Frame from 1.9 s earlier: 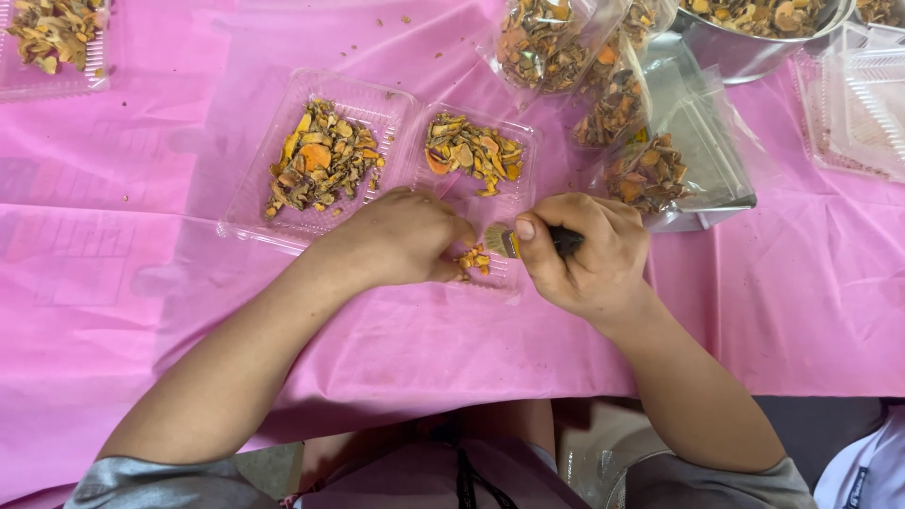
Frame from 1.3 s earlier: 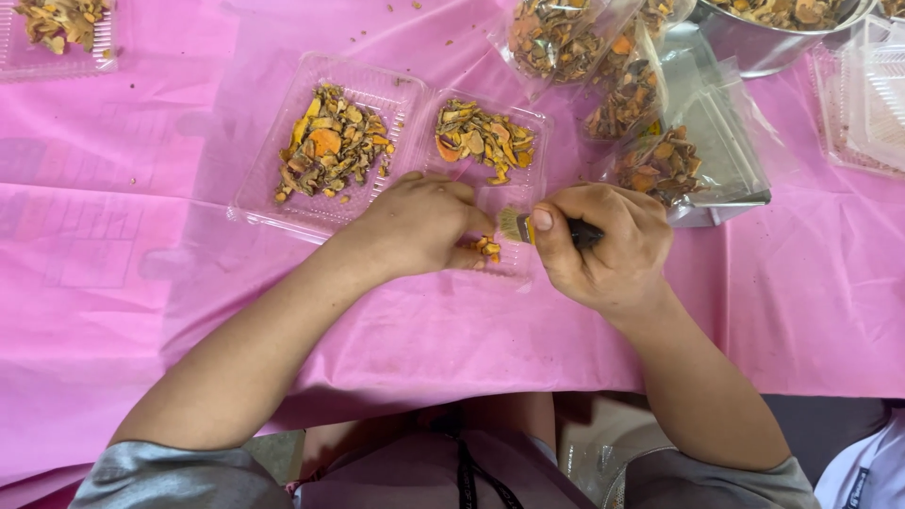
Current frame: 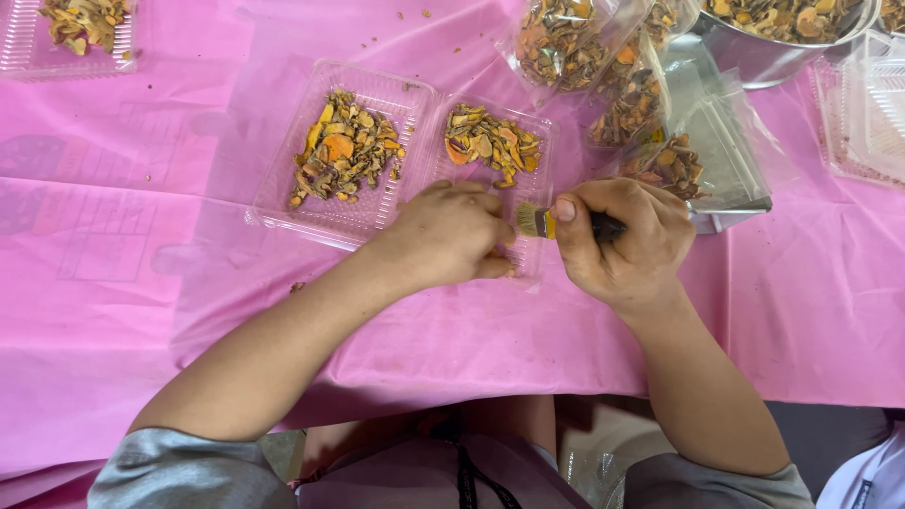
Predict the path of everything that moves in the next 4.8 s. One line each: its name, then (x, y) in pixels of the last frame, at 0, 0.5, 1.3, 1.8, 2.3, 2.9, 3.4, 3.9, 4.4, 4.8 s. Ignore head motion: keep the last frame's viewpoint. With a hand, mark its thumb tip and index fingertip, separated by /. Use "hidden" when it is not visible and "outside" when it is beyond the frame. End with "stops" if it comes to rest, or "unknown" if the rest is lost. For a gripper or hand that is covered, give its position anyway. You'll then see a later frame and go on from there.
yellow-handled paintbrush: (564, 225) (562, 224) (567, 224) (569, 215) (598, 194) (589, 201) (552, 199) (604, 166) (582, 181) (584, 182)
small dried turmeric slice: hidden hidden (487, 224) (478, 153) (474, 159) (475, 158) (468, 140) hidden hidden hidden
left hand: (508, 265)/(500, 247) (479, 237)/(477, 235) (482, 231)/(487, 226) (475, 165)/(485, 151) (477, 163)/(487, 149) (469, 160)/(478, 141) (464, 144)/(469, 128) (474, 112)/(481, 124) (484, 234)/(478, 230) (448, 259)/(460, 240)
right hand: (563, 189)/(576, 207) (563, 187)/(576, 204) (571, 186)/(585, 203) (624, 221)/(636, 209) (666, 228)/(650, 207) (644, 251)/(625, 224) (574, 208)/(568, 198) (625, 163)/(616, 154) (591, 173)/(595, 162) (593, 169)/(600, 163)

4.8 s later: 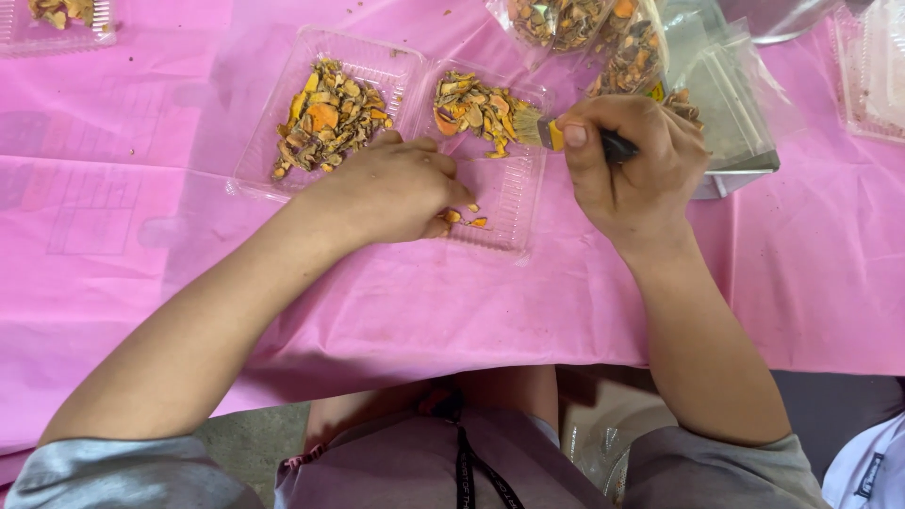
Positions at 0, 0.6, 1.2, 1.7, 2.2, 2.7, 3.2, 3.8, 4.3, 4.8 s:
yellow-handled paintbrush: (568, 137) (566, 142) (567, 147) (566, 147) (565, 144) (648, 111) (574, 177) (575, 129) (555, 126) (572, 116)
clear clamshell container of dried slices: (400, 139) (400, 139) (400, 139) (400, 139) (400, 139) (400, 139) (400, 139) (400, 139) (400, 139) (378, 144)
small dried turmeric slice: (479, 222) (479, 222) (479, 222) (483, 225) (483, 198) (454, 125) (453, 122) (457, 145) hidden hidden
left hand: (439, 230)/(452, 210) (445, 222)/(447, 217) (444, 215)/(448, 224) (462, 225)/(453, 228) (484, 203)/(480, 205) (446, 125)/(449, 107) (444, 131)/(446, 115) (448, 154)/(453, 139) (452, 198)/(455, 197) (438, 177)/(436, 172)
right hand: (577, 122)/(586, 117) (565, 117)/(577, 124) (571, 126)/(590, 123) (566, 131)/(588, 127) (561, 128)/(574, 132) (795, 98)/(764, 111) (660, 227)/(637, 203) (654, 99)/(624, 116) (654, 50)/(621, 68) (655, 58)/(617, 81)

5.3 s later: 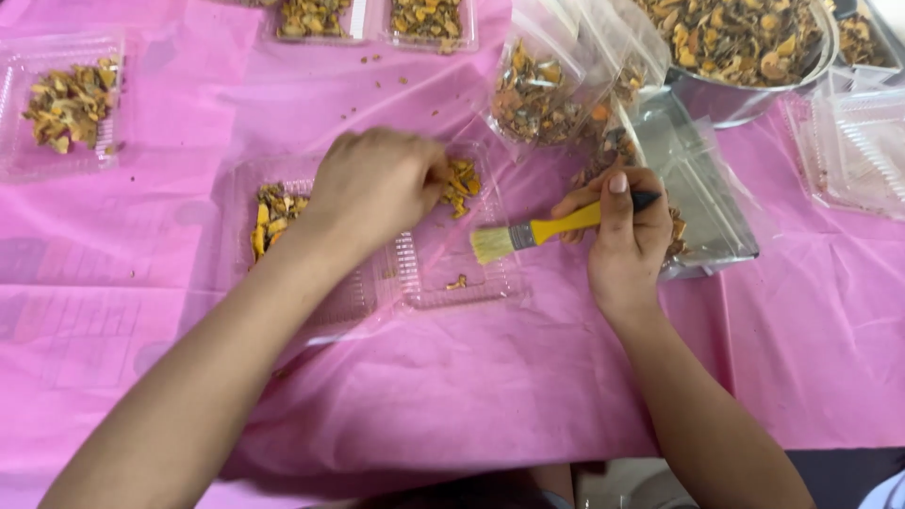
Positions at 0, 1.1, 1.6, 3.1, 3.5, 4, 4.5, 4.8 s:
yellow-handled paintbrush: (560, 225) (565, 233) (568, 232) (513, 256) (514, 260) (502, 243) (531, 222) (532, 222)
thin curved turmeric sliver: (457, 283) hidden hidden (422, 190) (417, 187) (413, 191) hidden hidden
left hand: (436, 192)/(433, 188) (463, 284)/(456, 292) (443, 260)/(449, 266) (414, 193)/(423, 188) (410, 193)/(415, 180) (406, 186)/(412, 178) (428, 159)/(435, 163) (433, 189)/(432, 194)
right hand: (626, 176)/(597, 188) (610, 186)/(597, 192) (629, 195)/(602, 207) (554, 328)/(552, 302) (543, 332)/(539, 307) (495, 304)/(498, 288) (521, 263)/(524, 259) (523, 258)/(529, 253)

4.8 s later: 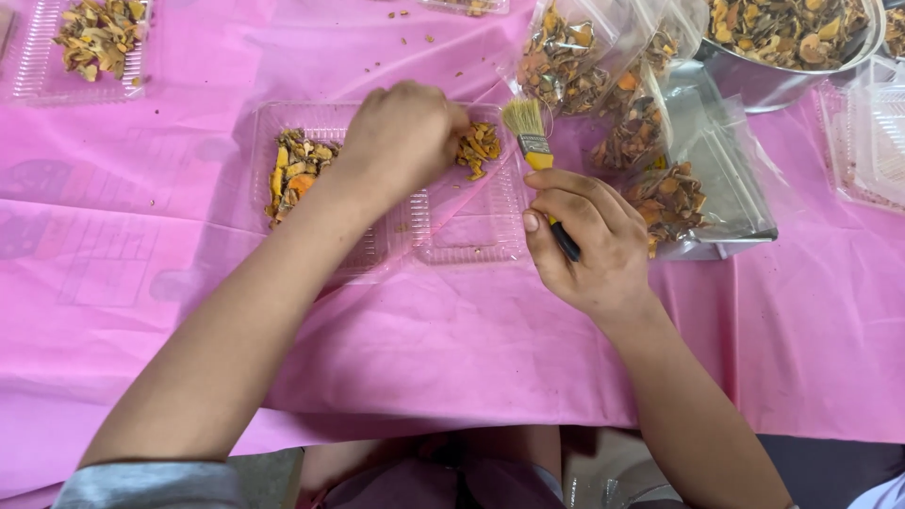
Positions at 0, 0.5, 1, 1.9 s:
yellow-handled paintbrush: (543, 173) (545, 181) (512, 206) (577, 171)
left hand: (447, 146)/(445, 151) (450, 170)/(435, 192) (443, 121)/(440, 137) (411, 83)/(411, 84)
right hand: (530, 209)/(537, 205) (544, 221)/(546, 208) (582, 236)/(549, 219) (621, 187)/(593, 171)

